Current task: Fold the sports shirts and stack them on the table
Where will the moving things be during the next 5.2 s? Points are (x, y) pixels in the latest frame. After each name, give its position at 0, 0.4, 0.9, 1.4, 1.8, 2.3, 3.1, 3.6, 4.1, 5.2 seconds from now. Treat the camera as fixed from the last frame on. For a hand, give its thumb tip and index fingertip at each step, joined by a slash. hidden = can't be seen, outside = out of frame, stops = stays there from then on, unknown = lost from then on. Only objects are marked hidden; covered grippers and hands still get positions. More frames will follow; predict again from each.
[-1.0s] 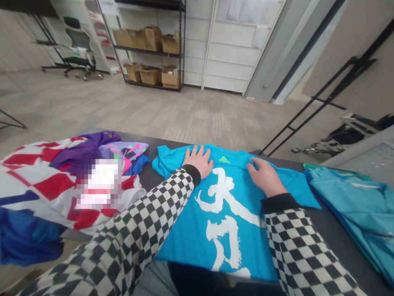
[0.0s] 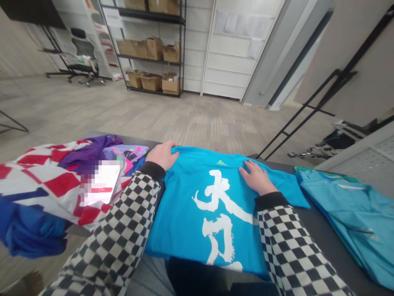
left hand: (177, 151)/(175, 149) (193, 165)/(188, 155) (196, 164)/(190, 154) (165, 163)/(154, 166) (161, 181)/(155, 168) (186, 168)/(184, 158) (217, 160)/(212, 151) (218, 161)/(212, 151) (238, 167)/(233, 156) unknown
right hand: (241, 167)/(244, 162) (241, 167)/(244, 162) (247, 166)/(250, 164) (247, 166)/(250, 163) (247, 166)/(248, 163) (248, 170)/(250, 165) (255, 169)/(253, 163) (282, 198)/(287, 190) (297, 203)/(294, 193) (304, 200)/(306, 200)

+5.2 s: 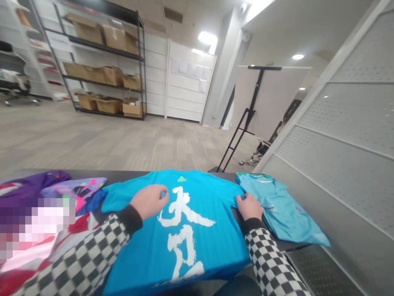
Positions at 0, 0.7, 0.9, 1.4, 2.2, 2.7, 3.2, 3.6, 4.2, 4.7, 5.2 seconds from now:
bright blue sports T-shirt with white characters: (180, 226) (172, 229) (161, 236) (170, 231) (169, 231) (169, 223) (164, 237) (162, 245) (170, 229) (174, 229) (169, 230)
right hand: (240, 196)/(243, 196) (189, 173)/(191, 167) (160, 194)/(163, 187) (192, 186)/(192, 178) (238, 234)/(237, 234) (231, 272)/(233, 275) outside (208, 255)/(204, 258) (197, 180)/(194, 177) (202, 176)/(200, 175) (206, 199)/(203, 192)

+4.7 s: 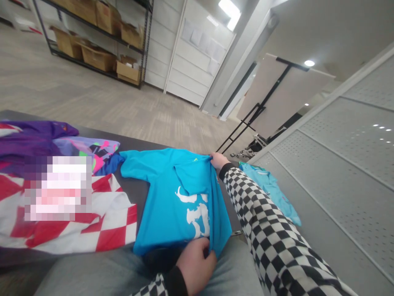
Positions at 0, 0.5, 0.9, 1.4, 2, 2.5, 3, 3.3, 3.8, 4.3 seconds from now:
bright blue sports T-shirt with white characters: (185, 201) (183, 202) (184, 195) (187, 205) (183, 201) (181, 199) (188, 206) (189, 211) (185, 207) (189, 204)
left hand: (213, 252)/(212, 260) (205, 265)/(196, 271) (203, 206)/(200, 208) (183, 190)/(181, 188) (168, 173)/(165, 173) (145, 157)/(137, 153) (188, 152)/(186, 148) (216, 161)/(210, 163) (180, 157)/(181, 155) (179, 155)/(179, 155)
right hand: (212, 159)/(209, 158) (218, 180)/(214, 174) (217, 183)/(212, 177) (217, 183)/(212, 177) (218, 181)/(213, 175) (218, 181)/(214, 175) (220, 180)/(216, 176) (220, 180)/(216, 176) (214, 182)/(211, 177) (215, 178)/(213, 178)

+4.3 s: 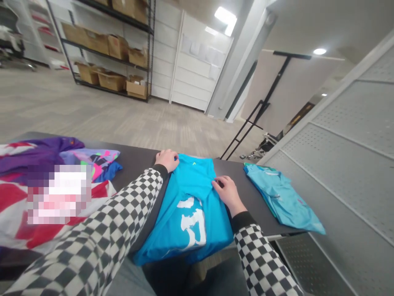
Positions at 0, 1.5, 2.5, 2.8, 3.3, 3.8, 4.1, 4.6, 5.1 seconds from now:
bright blue sports T-shirt with white characters: (190, 210) (195, 202) (196, 215) stops
left hand: (177, 159)/(178, 160) (182, 171)/(185, 168) (197, 182)/(196, 180) (201, 184)/(203, 180) (210, 193)/(209, 196) (213, 193)/(209, 193) (221, 188)/(214, 189) (212, 185)/(212, 174) (213, 192)/(212, 178)
right hand: (215, 181)/(214, 181) (164, 248)/(163, 241) (186, 257)/(183, 254) (182, 263)/(182, 263) (180, 277)/(181, 263) (179, 274)/(179, 261) (176, 275)/(176, 262) (177, 273)/(175, 266) (178, 281)/(173, 282)

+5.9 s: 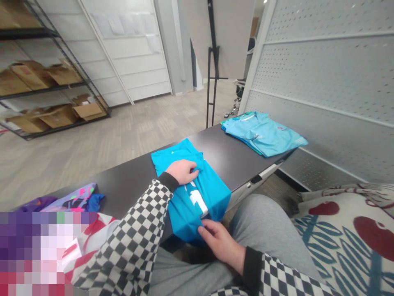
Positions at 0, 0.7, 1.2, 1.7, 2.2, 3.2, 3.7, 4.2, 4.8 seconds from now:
bright blue sports T-shirt with white characters: (193, 189) (193, 190) (193, 190) (193, 189) (193, 188) (192, 186) (197, 195) (212, 234) (209, 222)
left hand: (199, 170)/(191, 174) (199, 169)/(197, 171) (203, 174)/(199, 173) (199, 162)/(199, 161) (197, 165)/(190, 153) (183, 249)/(180, 243) (201, 251)/(200, 244) outside/(202, 261) outside
right hand: (198, 227)/(195, 234) (205, 230)/(200, 239) (203, 228)/(202, 231) (203, 237)/(199, 232) (203, 243)/(198, 237) (226, 205)/(226, 201) (227, 234)/(224, 228) (258, 251)/(241, 226) outside/(252, 284)

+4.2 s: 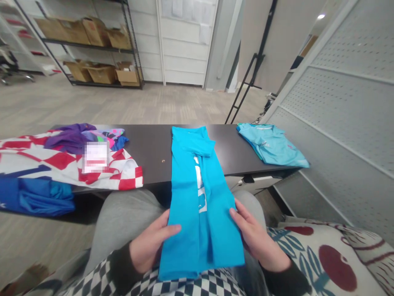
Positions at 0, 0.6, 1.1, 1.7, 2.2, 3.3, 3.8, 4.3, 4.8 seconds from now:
bright blue sports T-shirt with white characters: (199, 193) (199, 191) (198, 165) (195, 154) (194, 147) (199, 180) (201, 167) (215, 156) (224, 145)
left hand: (181, 223)/(185, 207) (165, 253)/(182, 233) (176, 180)/(183, 182) (178, 131)/(175, 129) (184, 136)/(186, 130) (174, 138)/(177, 142) (179, 130)/(179, 130) (177, 132)/(180, 131) (207, 185)/(214, 186)
right hand: (229, 209)/(223, 198) (226, 258)/(214, 237) (233, 176)/(228, 178) (205, 132)/(206, 129) (213, 133)/(212, 127) (234, 146)/(232, 147) (213, 135)/(214, 138) (240, 141)/(241, 135) (233, 149)/(233, 151)

